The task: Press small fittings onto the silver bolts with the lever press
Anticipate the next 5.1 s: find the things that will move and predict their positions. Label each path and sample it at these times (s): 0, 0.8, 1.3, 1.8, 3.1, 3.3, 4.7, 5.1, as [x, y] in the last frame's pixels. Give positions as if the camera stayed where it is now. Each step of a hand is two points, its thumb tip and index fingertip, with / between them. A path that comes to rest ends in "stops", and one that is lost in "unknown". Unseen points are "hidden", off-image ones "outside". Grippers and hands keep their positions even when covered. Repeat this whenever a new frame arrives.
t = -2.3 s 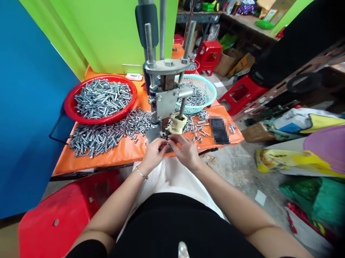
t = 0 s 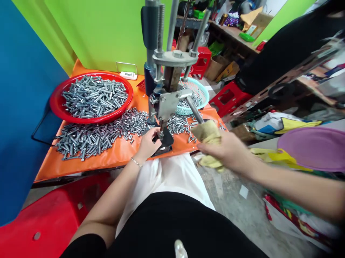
press lever with yellow cloth-wrapped handle: [209, 142] [210, 145] [189, 134] [175, 126] [189, 140] [189, 139] [182, 136] [179, 130]
silver bolt: [158, 135] [160, 141] [159, 146] [164, 148] [158, 135] [159, 135] [156, 149] [152, 148]
left hand: [159, 139]/[162, 130] [162, 135]/[160, 139] [160, 140]/[159, 141] [166, 147]/[167, 141] [161, 134]/[161, 134] [162, 135]/[163, 133] [157, 153]/[160, 144] [157, 152]/[155, 145]
right hand: [194, 143]/[197, 138] [217, 145]/[208, 121] unknown

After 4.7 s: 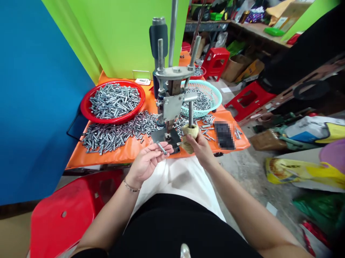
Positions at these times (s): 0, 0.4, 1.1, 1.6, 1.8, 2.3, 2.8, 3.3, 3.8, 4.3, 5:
press lever with yellow cloth-wrapped handle: [189, 138] [187, 132] [182, 128] [182, 128] [182, 128] [182, 128] [182, 128] [182, 128] [182, 128] [259, 133] [293, 40]
silver bolt: hidden hidden hidden [145, 133] [159, 141] [168, 142] [166, 139] [165, 137] [163, 137] [165, 133] [168, 132]
left hand: [163, 152]/[166, 144] [163, 151]/[162, 145] [121, 131]/[121, 127] [145, 133]/[147, 133] [160, 142]/[160, 141] [171, 142]/[170, 142] [169, 138]/[169, 139] [168, 138]/[165, 132] [168, 137]/[167, 136] [170, 131]/[168, 131] [170, 132]/[172, 132]
right hand: [186, 134]/[185, 130] [184, 137]/[184, 132] [184, 138]/[184, 131] [186, 140]/[188, 133] [193, 133]/[193, 128] [189, 132]/[189, 129] [188, 134]/[189, 132] [181, 139]/[182, 136] [176, 133]/[182, 128] [315, 104]/[255, 141] unknown

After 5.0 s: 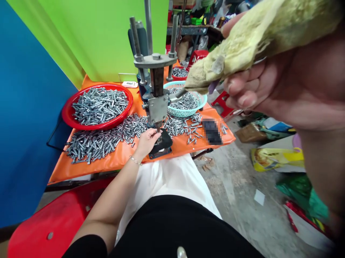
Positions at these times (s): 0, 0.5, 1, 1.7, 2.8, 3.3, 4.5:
press lever with yellow cloth-wrapped handle: [253, 43] [255, 91] [213, 139] [185, 138] [172, 128] stops
silver bolt: [158, 133] [160, 133] [158, 137] [157, 137] [151, 149] hidden [158, 139]
left hand: [160, 133]/[162, 133] [160, 134]/[163, 134] [157, 141]/[158, 132] [160, 136]/[160, 136] [148, 146]/[150, 147] [132, 144]/[133, 146] [158, 139]/[161, 137]

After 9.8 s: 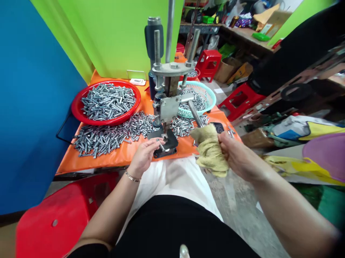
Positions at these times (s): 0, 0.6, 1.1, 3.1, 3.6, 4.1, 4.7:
press lever with yellow cloth-wrapped handle: [210, 149] [186, 140] [185, 137] [196, 144] [199, 145] [202, 147] [181, 132]
silver bolt: [161, 146] [123, 136] hidden hidden hidden hidden hidden
handful of small metal fittings: hidden hidden hidden hidden [182, 119] [163, 129] [141, 141]
left hand: [160, 142]/[163, 143] [127, 136]/[126, 134] [144, 139]/[145, 137] unknown
right hand: [221, 130]/[197, 140] [187, 131]/[181, 131] [183, 129]/[179, 129] [189, 139]/[189, 138] [190, 139]/[191, 139] [193, 140]/[192, 139] [176, 131]/[177, 126]

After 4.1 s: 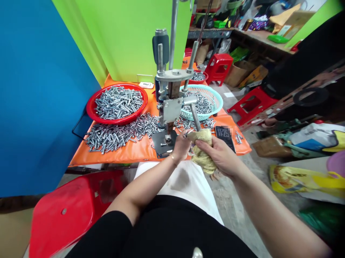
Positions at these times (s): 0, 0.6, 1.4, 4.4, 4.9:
press lever with yellow cloth-wrapped handle: [203, 149] [185, 134] [185, 135] [200, 144] [195, 142]
handful of small metal fittings: [168, 131] [146, 141] [141, 141] hidden hidden
right hand: [194, 141]/[194, 141] [179, 132]/[181, 128] [179, 133]/[181, 127] [189, 143]/[193, 136] [187, 144]/[191, 138]

